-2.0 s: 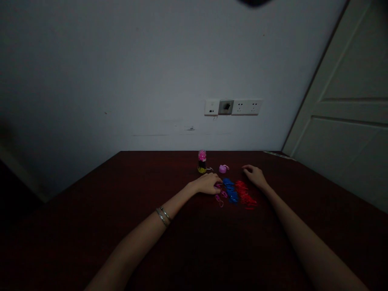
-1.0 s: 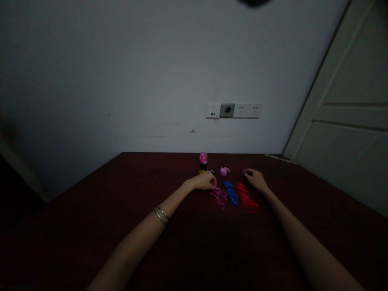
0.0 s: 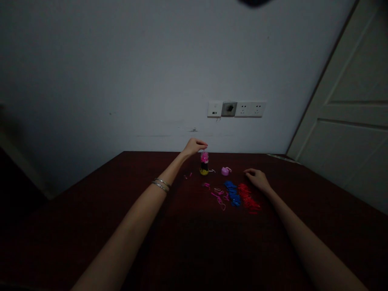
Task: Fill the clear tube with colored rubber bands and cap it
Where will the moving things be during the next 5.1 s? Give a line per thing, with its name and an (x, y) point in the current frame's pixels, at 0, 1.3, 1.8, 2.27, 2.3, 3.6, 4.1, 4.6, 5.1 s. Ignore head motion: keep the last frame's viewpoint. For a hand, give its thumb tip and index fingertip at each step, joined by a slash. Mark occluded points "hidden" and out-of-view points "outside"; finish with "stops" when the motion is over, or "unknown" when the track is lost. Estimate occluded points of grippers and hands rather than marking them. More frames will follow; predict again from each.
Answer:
pale pink rubber band: (212, 171) (212, 171) (212, 171) (212, 171) (212, 171) (210, 171) (214, 179) hidden hidden
left hand: (206, 147)/(207, 146) (198, 150)/(199, 152) (190, 173)/(190, 173) (192, 176)/(194, 177) (192, 177)/(194, 177) (181, 190)/(184, 190) (197, 187)/(197, 187) (217, 193)/(216, 190) (229, 199)/(227, 196)
right hand: (247, 173)/(243, 173) (226, 171)/(221, 171) (225, 176)/(222, 179) (224, 176)/(218, 174) (223, 175)/(217, 174) (212, 173)/(211, 174) (219, 179)/(214, 180) (227, 179)/(221, 181) (232, 178)/(228, 180)

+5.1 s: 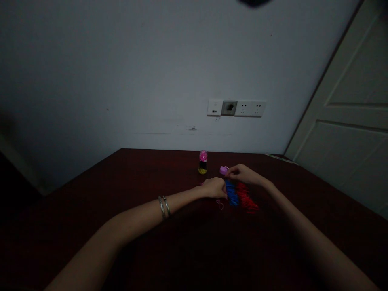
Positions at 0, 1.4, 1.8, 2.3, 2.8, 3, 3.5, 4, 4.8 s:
bunch of pink rubber bands: hidden (216, 193) (214, 193) (212, 193) (212, 192) (212, 190) (213, 172) (205, 146) (204, 150)
left hand: (226, 198)/(224, 195) (200, 178)/(197, 182) stops
right hand: (230, 177)/(226, 179) (214, 187)/(210, 189) (217, 198)/(211, 194) (218, 194)/(213, 195) (218, 192)/(213, 196) (217, 190)/(212, 193) (215, 172)/(213, 172) (207, 146)/(206, 146) (203, 144)/(204, 150)

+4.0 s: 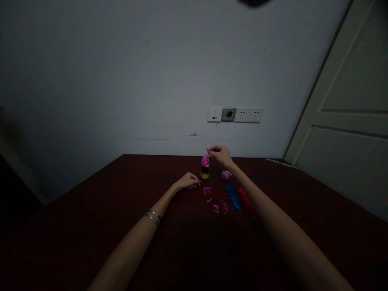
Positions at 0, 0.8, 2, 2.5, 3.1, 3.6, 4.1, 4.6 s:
bunch of pink rubber bands: (207, 191) (207, 191) (207, 191) (208, 190) (210, 193) (209, 195) (206, 174) (206, 152)
left hand: (201, 182)/(199, 186) (201, 181)/(200, 186) (204, 188)/(204, 185) (207, 195)/(210, 189) (208, 196)/(210, 194) (206, 196)/(207, 195) (204, 175)/(205, 176) (205, 153)/(206, 154)
right hand: (209, 152)/(208, 152) (205, 149)/(206, 156) (218, 155)/(215, 160) (248, 168)/(245, 173) (251, 172)/(249, 177) stops

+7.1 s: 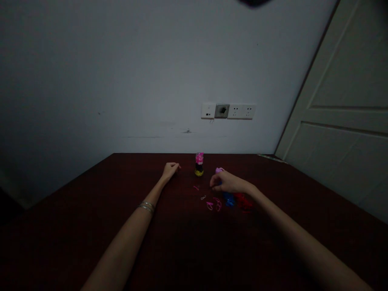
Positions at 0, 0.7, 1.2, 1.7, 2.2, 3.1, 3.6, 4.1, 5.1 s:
bunch of pink rubber bands: (218, 205) (218, 205) (214, 203) (213, 171) (200, 151) (199, 153) hidden hidden hidden
left hand: (179, 165)/(181, 169) (179, 167)/(181, 171) (180, 168)/(181, 171) (180, 168)/(181, 172) (180, 168)/(182, 172) (180, 168)/(182, 172) (183, 168)/(184, 172) (194, 187)/(197, 184) (208, 199)/(206, 200)
right hand: (216, 190)/(212, 189) (223, 210)/(216, 202) (221, 203)/(216, 203) (213, 175)/(213, 171) (200, 149)/(201, 148) (196, 148)/(199, 154) (205, 148)/(205, 153) (229, 160)/(230, 166) (249, 174)/(248, 176)

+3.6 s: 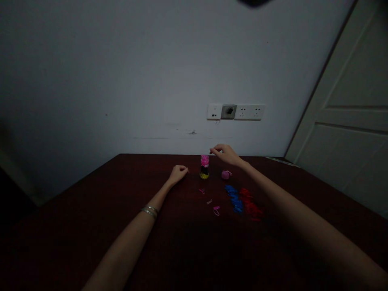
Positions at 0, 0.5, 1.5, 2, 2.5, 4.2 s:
bunch of pink rubber bands: (216, 210) (216, 210) (216, 210) (217, 209) (217, 206) (205, 153)
left hand: (188, 170)/(189, 174) (199, 190)/(203, 187) (215, 203)/(212, 204) (216, 213)/(216, 212) (212, 207)/(214, 209) (204, 148)/(204, 150)
right hand: (211, 150)/(211, 156) (236, 163)/(237, 169) (257, 178)/(255, 180) (257, 178)/(255, 180) (257, 178)/(255, 180) (260, 177)/(258, 177)

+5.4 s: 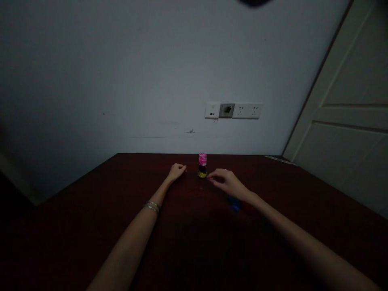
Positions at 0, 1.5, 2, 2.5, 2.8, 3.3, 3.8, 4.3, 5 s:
clear tube: (202, 166) (201, 164) (202, 165) (202, 166) (202, 165) (203, 164) (208, 165) (212, 167) (213, 168)
left hand: (186, 166)/(186, 172) (207, 170)/(205, 164) (207, 170)/(206, 164) (207, 170)/(206, 164) (207, 170)/(205, 166) (205, 176)/(205, 167) (213, 176)/(208, 167) (217, 178)/(211, 171) (218, 181)/(211, 172)
right hand: (212, 180)/(207, 179) (201, 150)/(203, 157) (191, 151)/(200, 161) (192, 150)/(199, 161) (197, 146)/(201, 157) (225, 165)/(219, 164) (231, 187)/(224, 183) (229, 188)/(228, 188) (231, 184)/(227, 185)

